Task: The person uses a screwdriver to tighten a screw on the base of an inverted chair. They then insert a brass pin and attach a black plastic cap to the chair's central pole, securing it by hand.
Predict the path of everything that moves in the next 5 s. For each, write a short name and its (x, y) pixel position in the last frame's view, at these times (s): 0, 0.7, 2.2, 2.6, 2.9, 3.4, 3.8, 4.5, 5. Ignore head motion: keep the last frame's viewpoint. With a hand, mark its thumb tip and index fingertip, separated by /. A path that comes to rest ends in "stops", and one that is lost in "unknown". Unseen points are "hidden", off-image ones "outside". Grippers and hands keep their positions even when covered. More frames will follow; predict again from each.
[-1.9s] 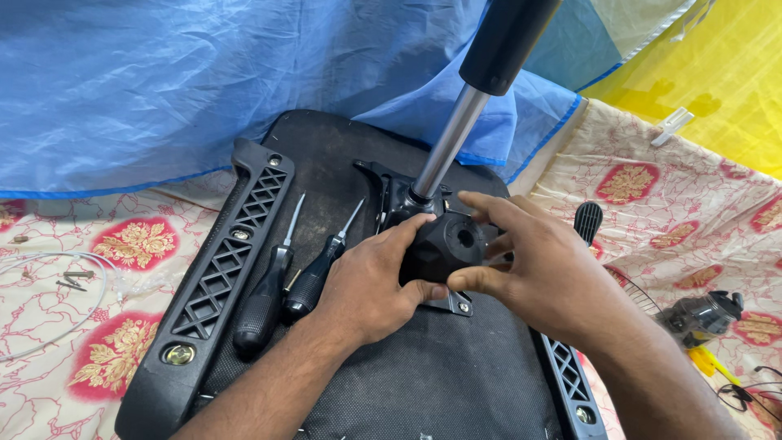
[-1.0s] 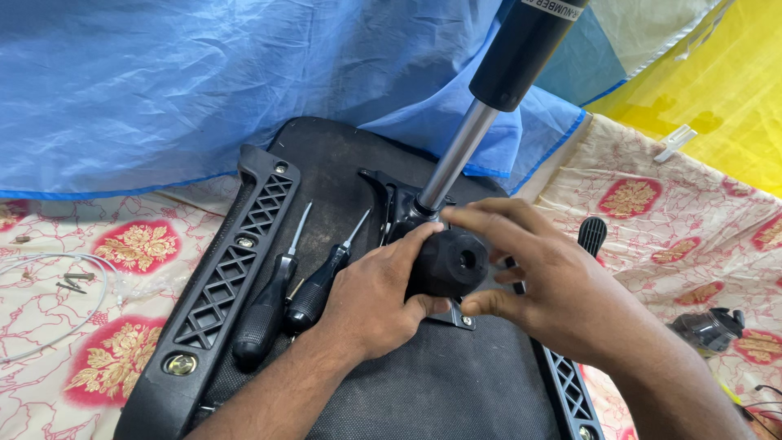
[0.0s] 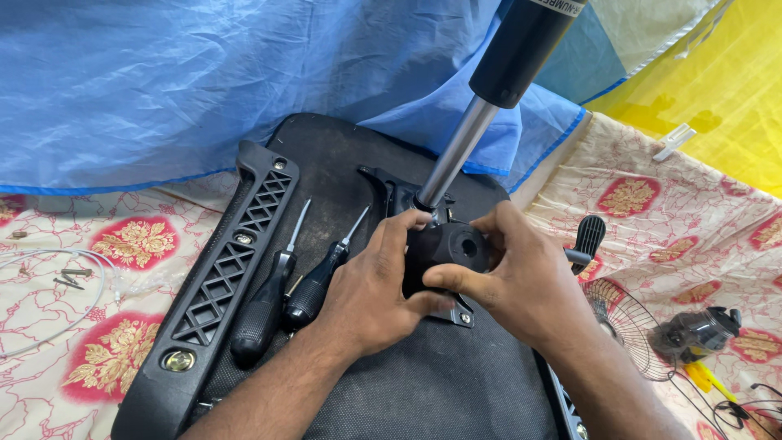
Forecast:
black plastic knob cap: (448, 254) (446, 240) (438, 240) (437, 236) (432, 234) (435, 229) (436, 234) (432, 241) (433, 240)
left hand: (453, 306)/(425, 214) (451, 295)/(419, 214) (426, 261)/(413, 210) (435, 272)/(415, 209) (438, 283)/(411, 201) (426, 271)/(400, 203) (418, 261)/(408, 197) (427, 278)/(398, 209) (413, 251)/(399, 231)
right hand: (437, 281)/(479, 232) (442, 253)/(475, 213) (468, 249)/(439, 199) (437, 250)/(454, 197) (429, 252)/(446, 202) (418, 253)/(455, 203) (441, 253)/(442, 195) (442, 250)/(450, 203) (444, 266)/(440, 206)

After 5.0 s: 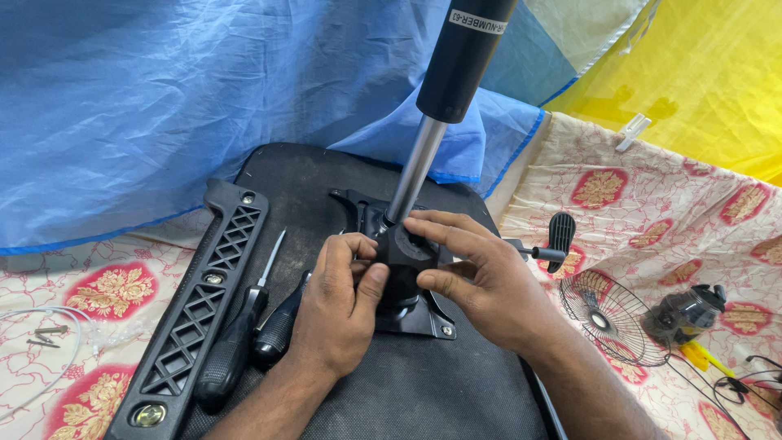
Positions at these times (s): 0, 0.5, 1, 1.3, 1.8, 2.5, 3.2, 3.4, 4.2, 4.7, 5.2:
black plastic knob cap: (406, 254) (410, 256) (414, 257) (414, 257) (418, 260) (419, 267) (413, 241) (415, 250) (415, 245) (412, 242) (404, 259)
left hand: (389, 267)/(375, 249) (377, 253)/(373, 242) (393, 263)/(375, 240) (401, 278)/(381, 246) (410, 274)/(380, 235) (407, 280)/(384, 244) (379, 272)/(373, 239) (377, 268)/(378, 235) (384, 269)/(377, 241) (415, 290)/(374, 232) (406, 312)/(363, 223)
right hand: (417, 278)/(406, 221) (440, 265)/(442, 232) (423, 278)/(428, 214) (405, 282)/(435, 232) (415, 298)/(435, 233) (438, 298)/(458, 258) (423, 258)/(426, 190) (422, 270)/(412, 206) (420, 265)/(426, 209) (433, 255)/(423, 192) (429, 230)/(385, 215)

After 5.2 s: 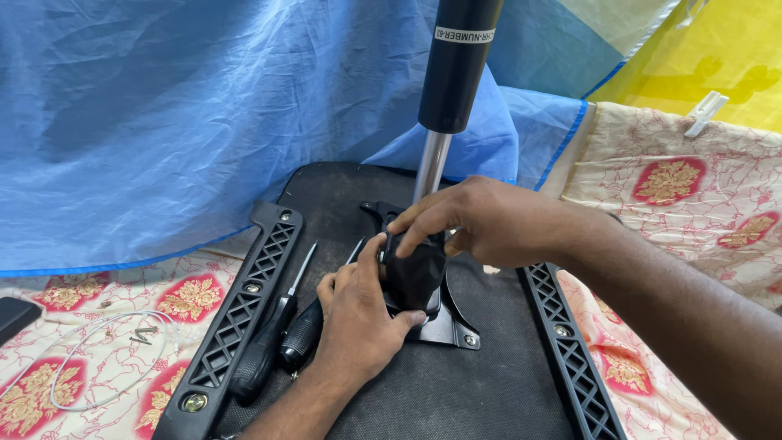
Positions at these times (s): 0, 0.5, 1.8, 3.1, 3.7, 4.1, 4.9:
black plastic knob cap: (414, 269) (426, 275) (417, 256) (427, 264) (430, 257) (425, 255) (415, 269)
left hand: (424, 320)/(381, 235) (420, 322)/(380, 234) (395, 279)/(386, 255) (428, 304)/(400, 251) (430, 303)/(399, 235) (427, 305)/(392, 226) (432, 321)/(393, 246)
right hand: (429, 242)/(387, 228) (457, 282)/(399, 238) (436, 283)/(420, 215) (424, 298)/(445, 235) (410, 282)/(435, 223) (410, 277)/(420, 222) (395, 297)/(388, 237)

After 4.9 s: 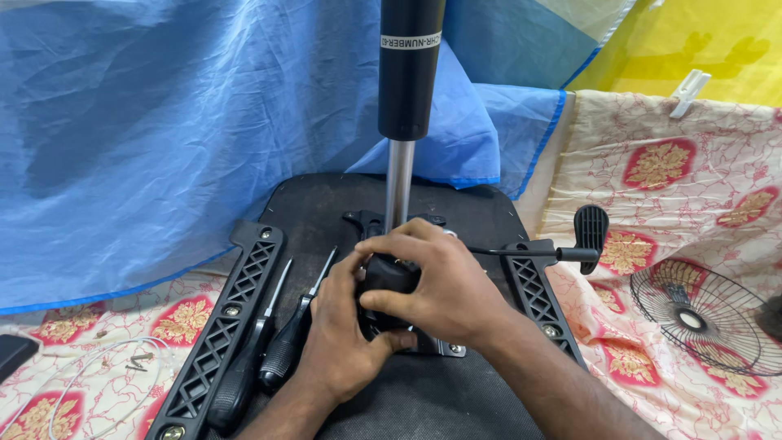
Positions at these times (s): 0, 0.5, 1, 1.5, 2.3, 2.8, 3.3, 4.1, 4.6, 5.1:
left hand: (413, 330)/(369, 256) (408, 327)/(369, 250) (419, 331)/(378, 260) (377, 293)/(377, 271) (409, 320)/(372, 251) (399, 307)/(364, 248) (414, 320)/(363, 244) (411, 329)/(369, 257) (397, 331)/(365, 259) (394, 331)/(369, 264)
right hand: (367, 310)/(359, 249) (384, 304)/(398, 230) (380, 310)/(385, 241) (379, 330)/(363, 245) (387, 305)/(348, 243) (388, 301)/(348, 245) (389, 265)/(396, 217) (373, 288)/(402, 254) (362, 319)/(365, 255) (336, 322)/(345, 250)

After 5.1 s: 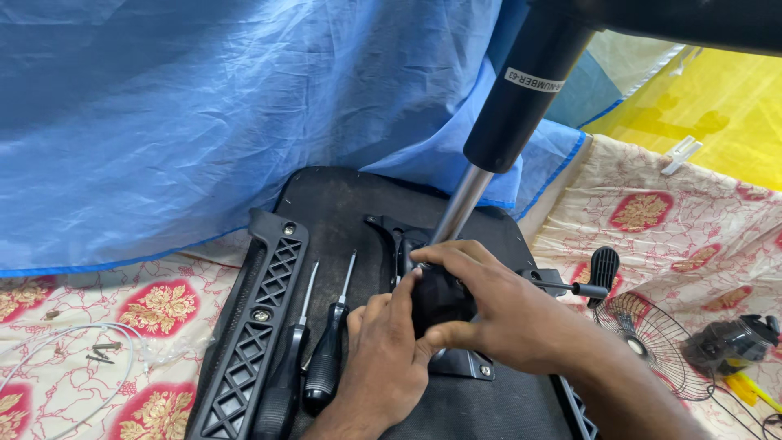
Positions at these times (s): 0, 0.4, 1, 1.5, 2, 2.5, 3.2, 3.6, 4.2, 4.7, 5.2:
black plastic knob cap: (441, 299) (449, 300) (442, 305) (449, 299) (452, 295) (456, 289) (465, 287) (461, 289) (459, 277) (468, 285) (462, 288)
left hand: (442, 343)/(414, 272) (418, 321)/(417, 273) (433, 314)/(418, 275) (415, 299)/(412, 272) (415, 297)/(408, 264) (485, 319)/(462, 256) (481, 324)/(491, 277) (470, 332)/(497, 284) (495, 297)/(470, 246) (519, 316)/(473, 246) (511, 318)/(477, 253)
right hand: (420, 336)/(418, 260) (432, 311)/(443, 265) (452, 343)/(404, 270) (438, 341)/(420, 257) (430, 322)/(466, 244) (433, 330)/(470, 274) (445, 372)/(490, 309) outside/(351, 413) (452, 384)/(455, 357) (448, 396)/(454, 365) (620, 208)/(582, 185)

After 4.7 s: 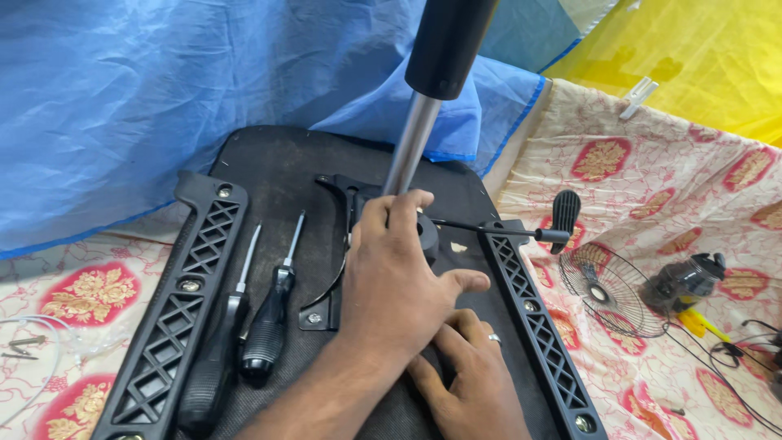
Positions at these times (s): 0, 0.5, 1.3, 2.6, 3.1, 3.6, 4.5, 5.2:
left hand: (474, 268)/(421, 199) (465, 270)/(423, 204) (460, 260)/(417, 208) (449, 258)/(419, 200) (430, 269)/(434, 228) (431, 264)/(417, 217) (453, 259)/(422, 210) (447, 252)/(419, 213)
right hand: (410, 359)/(416, 328) (553, 119)/(513, 99) (622, 81)/(570, 65) (463, 260)/(424, 240) (463, 260)/(427, 242) (448, 263)/(425, 248) (428, 270)/(420, 252) (429, 272)/(422, 254)

